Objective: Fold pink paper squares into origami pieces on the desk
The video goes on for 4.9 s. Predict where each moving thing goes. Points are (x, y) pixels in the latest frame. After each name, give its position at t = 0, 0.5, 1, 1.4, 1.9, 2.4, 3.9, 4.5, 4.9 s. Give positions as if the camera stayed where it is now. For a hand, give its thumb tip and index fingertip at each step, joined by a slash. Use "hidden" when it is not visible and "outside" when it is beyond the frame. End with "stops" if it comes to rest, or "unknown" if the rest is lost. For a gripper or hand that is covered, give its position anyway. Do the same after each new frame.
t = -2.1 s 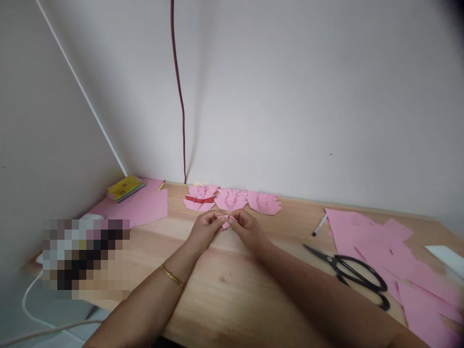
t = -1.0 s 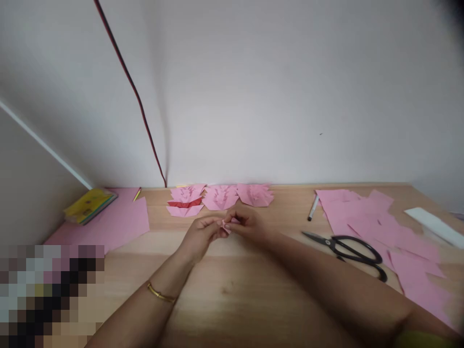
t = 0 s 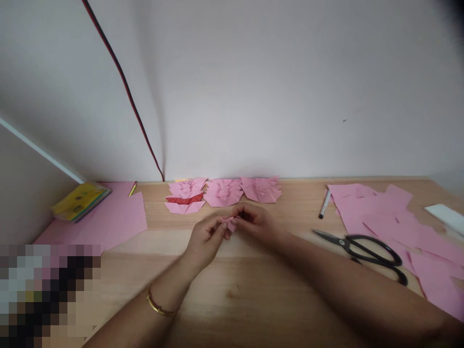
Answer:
right hand: (233, 221)/(232, 221) (232, 222)/(233, 224) (233, 225)/(235, 228) (232, 224)/(237, 227) (232, 227)/(235, 230) (234, 228)/(236, 231) (231, 227)/(234, 226) stops

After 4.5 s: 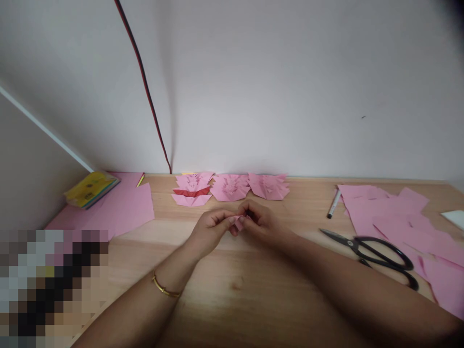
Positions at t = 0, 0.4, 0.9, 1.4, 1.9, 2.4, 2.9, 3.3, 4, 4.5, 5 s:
left hand: (239, 218)/(241, 225) (239, 218)/(240, 224) (239, 219)/(237, 225) (239, 221)/(236, 229) (236, 219)/(234, 225) (234, 216)/(233, 222) (232, 214)/(231, 219) (236, 217)/(232, 223) (234, 213)/(234, 219) (233, 214)/(234, 223) (235, 215)/(232, 229)

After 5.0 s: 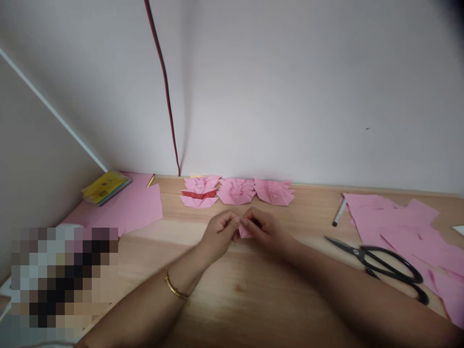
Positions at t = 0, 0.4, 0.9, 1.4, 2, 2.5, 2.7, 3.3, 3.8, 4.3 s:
pink folded origami paper: (244, 230) (240, 217) (241, 214) (242, 215) (243, 221) (243, 225) (244, 226) stops
left hand: (242, 217)/(238, 231) (230, 209)/(232, 220) (239, 216)/(237, 221) (240, 217)/(239, 219) (241, 216)/(246, 225) (244, 221)/(243, 229) (244, 222)/(244, 231) stops
right hand: (243, 221)/(249, 229) (244, 221)/(242, 217) (244, 220)/(242, 217) (245, 222)/(241, 219) (245, 218)/(244, 222) (244, 220)/(247, 226) stops

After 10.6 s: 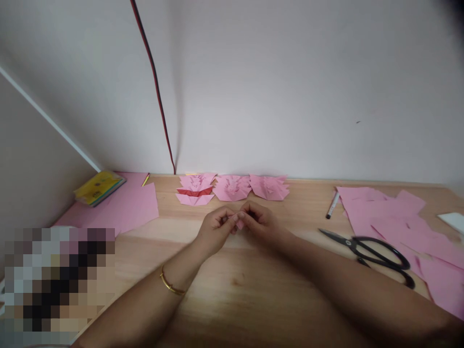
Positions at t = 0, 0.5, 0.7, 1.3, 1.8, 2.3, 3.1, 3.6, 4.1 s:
right hand: (240, 214)/(245, 222) (240, 214)/(244, 222) (240, 214)/(245, 222) (241, 213)/(245, 222) (241, 214)/(245, 222) (241, 214)/(245, 222) (240, 214)/(244, 222) (247, 206)/(244, 218) (241, 212)/(246, 221)

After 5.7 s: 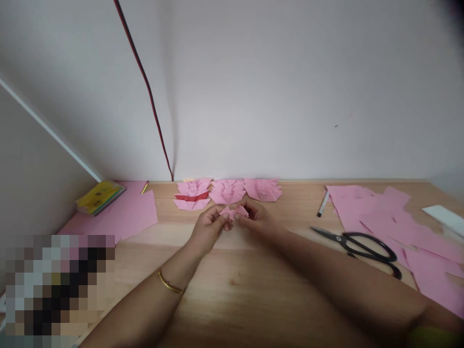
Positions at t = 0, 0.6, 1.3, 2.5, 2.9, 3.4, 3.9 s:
pink folded origami paper: (233, 213) (230, 208) (231, 214) (227, 205) (227, 204) (222, 206) (218, 207)
left hand: (229, 214)/(230, 216) (223, 210)/(223, 212) (234, 220)/(230, 217) (217, 205)/(215, 204) (226, 213)/(227, 212) (220, 209)/(217, 209) (223, 211)/(219, 208)
right hand: (235, 215)/(235, 214) (243, 201)/(241, 207) (234, 219)/(237, 220) (240, 204)/(243, 213) (241, 204)/(242, 213) (241, 204)/(241, 218) (329, 200)/(318, 198)

